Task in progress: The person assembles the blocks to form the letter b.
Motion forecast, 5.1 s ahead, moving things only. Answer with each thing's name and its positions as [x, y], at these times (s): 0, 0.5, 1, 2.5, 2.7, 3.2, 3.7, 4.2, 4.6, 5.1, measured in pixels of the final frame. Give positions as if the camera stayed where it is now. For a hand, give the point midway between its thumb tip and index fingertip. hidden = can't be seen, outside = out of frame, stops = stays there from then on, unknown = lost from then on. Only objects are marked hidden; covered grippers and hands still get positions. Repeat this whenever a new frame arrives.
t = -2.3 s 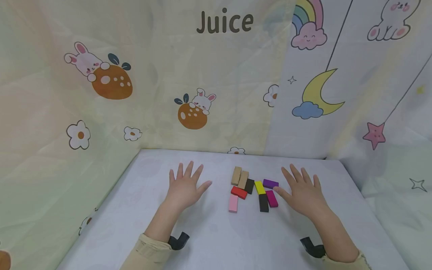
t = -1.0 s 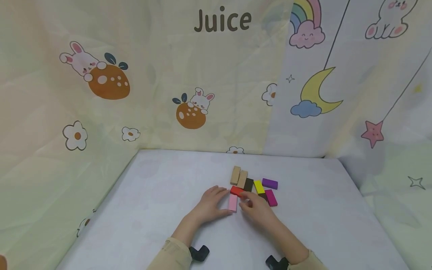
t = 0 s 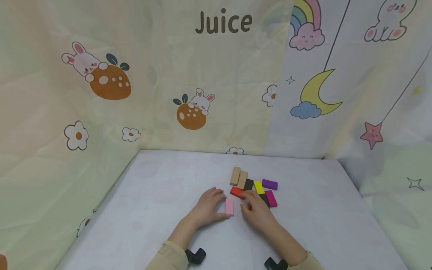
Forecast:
light pink block: [229, 207] [222, 211] [222, 211] hidden [222, 211] stops
red block: [238, 193] [236, 193] [236, 195] [233, 198] [233, 198] [230, 196] [224, 195] stops
left hand: [230, 209] [223, 213] [222, 214] unknown
right hand: [241, 202] [239, 204] [238, 207] [236, 199] [236, 199] [232, 198] [226, 195] stops

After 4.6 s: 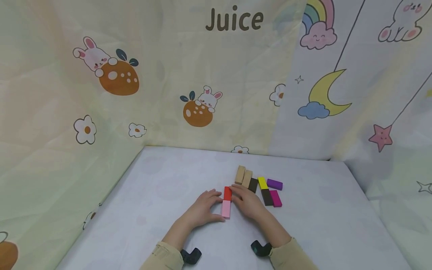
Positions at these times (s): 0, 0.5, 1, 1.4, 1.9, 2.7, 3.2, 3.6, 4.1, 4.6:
natural wood block: [247, 178] [247, 178] [247, 178] [247, 178] [247, 178] [252, 173] [250, 169] stops
black block: [253, 184] [253, 184] [253, 184] [253, 184] [253, 184] [260, 180] [257, 176] stops
right hand: [231, 194] [231, 194] [231, 195] [231, 195] [239, 188] [246, 185] [239, 188] [241, 182] [240, 180] [241, 176]

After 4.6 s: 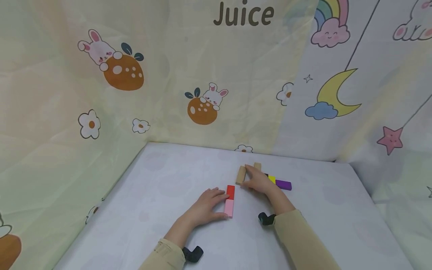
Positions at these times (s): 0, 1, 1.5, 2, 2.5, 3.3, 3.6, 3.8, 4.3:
natural wood block: [241, 175] [239, 175] [233, 175] stops
magenta block: [283, 197] [283, 197] [283, 197] [283, 197] [283, 197] [283, 197] [289, 197] [291, 197] [293, 195]
right hand: [245, 175] [241, 175] [236, 176] [235, 177] [235, 176] [247, 178] [256, 180] [261, 180] [256, 181]

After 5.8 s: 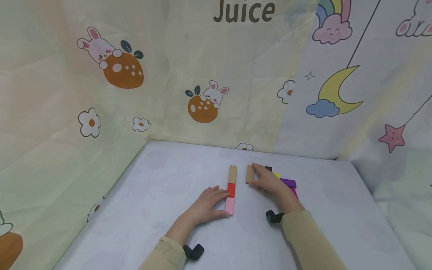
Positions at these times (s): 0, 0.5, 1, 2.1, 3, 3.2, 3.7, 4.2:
natural wood block: [250, 174] [250, 174] [246, 168] [237, 157] [235, 159] stops
right hand: [252, 174] [252, 174] [248, 168] [238, 158] [237, 158] [238, 158] [237, 158] [240, 160]

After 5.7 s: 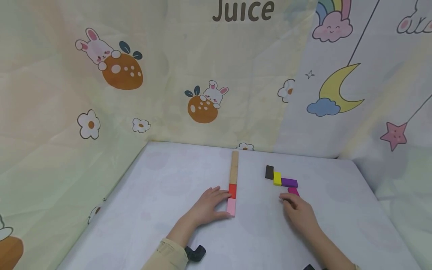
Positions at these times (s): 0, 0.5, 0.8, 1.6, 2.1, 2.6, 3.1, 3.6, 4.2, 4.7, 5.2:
black block: hidden [281, 205] [280, 204] [276, 202] [276, 203] [275, 202] [275, 202] [269, 195] [255, 180] [251, 175] [247, 173]
right hand: [284, 201] [280, 202] [281, 202] [278, 204] [278, 204] [279, 205] [279, 205] [272, 197] [258, 182] [253, 176] [250, 175]

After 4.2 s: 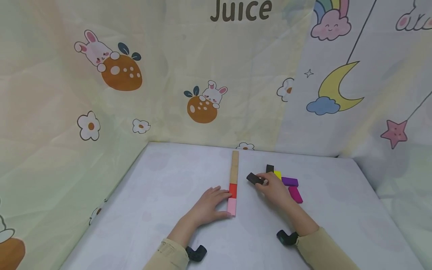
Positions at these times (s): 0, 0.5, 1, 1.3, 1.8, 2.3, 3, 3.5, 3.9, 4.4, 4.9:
black block: [255, 179] [251, 174] [247, 173] stops
right hand: [258, 182] [253, 176] [250, 174] [249, 174] [248, 173] [250, 173] [250, 173] [249, 173] [249, 173] [253, 175] [268, 180]

